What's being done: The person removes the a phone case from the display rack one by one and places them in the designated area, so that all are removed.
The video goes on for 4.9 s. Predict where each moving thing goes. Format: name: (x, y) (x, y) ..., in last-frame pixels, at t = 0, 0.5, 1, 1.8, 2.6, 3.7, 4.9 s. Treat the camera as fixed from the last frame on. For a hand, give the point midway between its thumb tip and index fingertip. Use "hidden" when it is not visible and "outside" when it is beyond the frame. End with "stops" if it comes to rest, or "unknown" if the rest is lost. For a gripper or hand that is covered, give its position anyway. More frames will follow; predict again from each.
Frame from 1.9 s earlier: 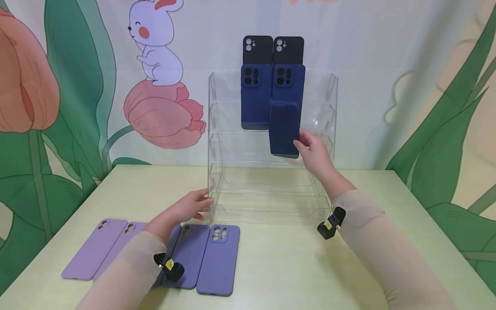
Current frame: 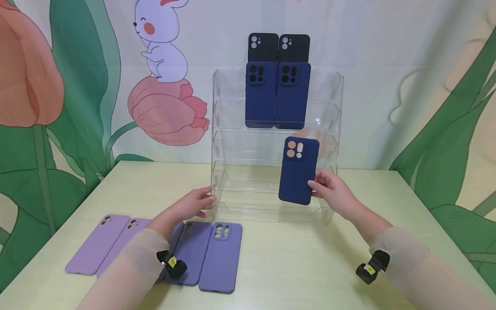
navy blue phone case: (298, 171) (293, 191) (285, 206) (274, 243) (268, 255) (256, 256) (256, 258)
right hand: (303, 179) (298, 196) (292, 211) (281, 241) (282, 255) (271, 255) (260, 252)

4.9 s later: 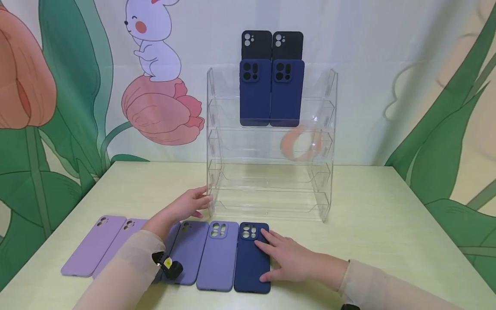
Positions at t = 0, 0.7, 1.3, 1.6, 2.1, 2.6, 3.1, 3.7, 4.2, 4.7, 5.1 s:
navy blue phone case: (287, 93) (287, 93) (287, 93) (287, 93) (287, 93) (287, 93) (287, 93) (288, 95) (295, 85) (297, 99) (294, 112)
right hand: (256, 250) (267, 195) (287, 155) (291, 144) (295, 122) (296, 108) (297, 100) (295, 100) (300, 92) (303, 103) (301, 116)

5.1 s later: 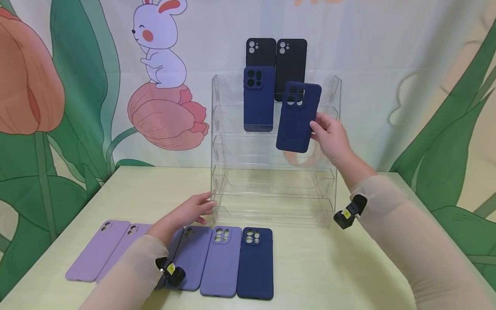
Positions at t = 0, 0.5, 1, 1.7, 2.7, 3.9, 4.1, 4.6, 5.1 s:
navy blue phone case: (298, 117) (298, 135) (297, 153) (300, 176) (303, 221) (298, 259) (295, 262) (292, 262) (292, 264)
right hand: (305, 121) (305, 137) (304, 153) (307, 173) (310, 213) (305, 248) (302, 249) (298, 248) (298, 241)

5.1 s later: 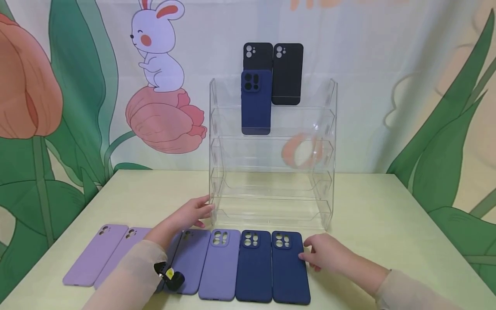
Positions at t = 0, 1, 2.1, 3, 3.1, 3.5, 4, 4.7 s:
navy blue phone case: (256, 102) (256, 102) (256, 102) (255, 101) (256, 101) (255, 102) (258, 88) (265, 107)
right hand: (296, 243) (277, 135) (272, 112) (268, 112) (268, 111) (267, 112) (270, 101) (273, 118)

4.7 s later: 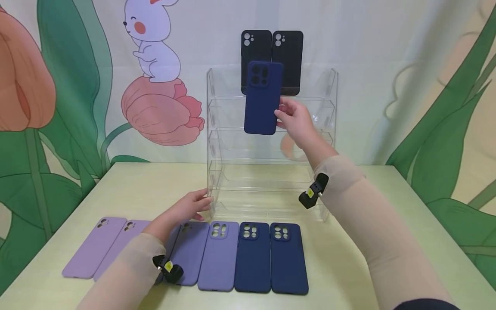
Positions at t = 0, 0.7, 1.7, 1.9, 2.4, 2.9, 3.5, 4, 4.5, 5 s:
navy blue phone case: (263, 98) (268, 113) (263, 144) (263, 150) (266, 160) (275, 175) (285, 203) (301, 220) (318, 239) (330, 256)
right hand: (272, 110) (277, 123) (274, 150) (274, 155) (277, 164) (285, 178) (296, 199) (310, 214) (323, 233) (336, 248)

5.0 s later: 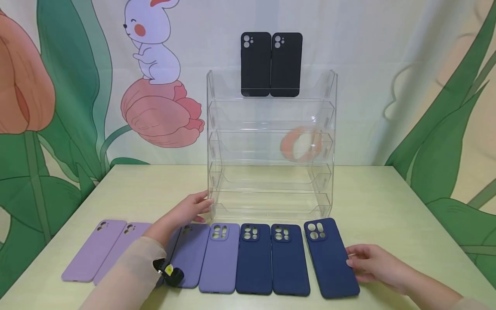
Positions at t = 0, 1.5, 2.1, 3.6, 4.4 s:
right hand: (337, 249) (321, 213) (308, 135) (298, 74) (297, 73)

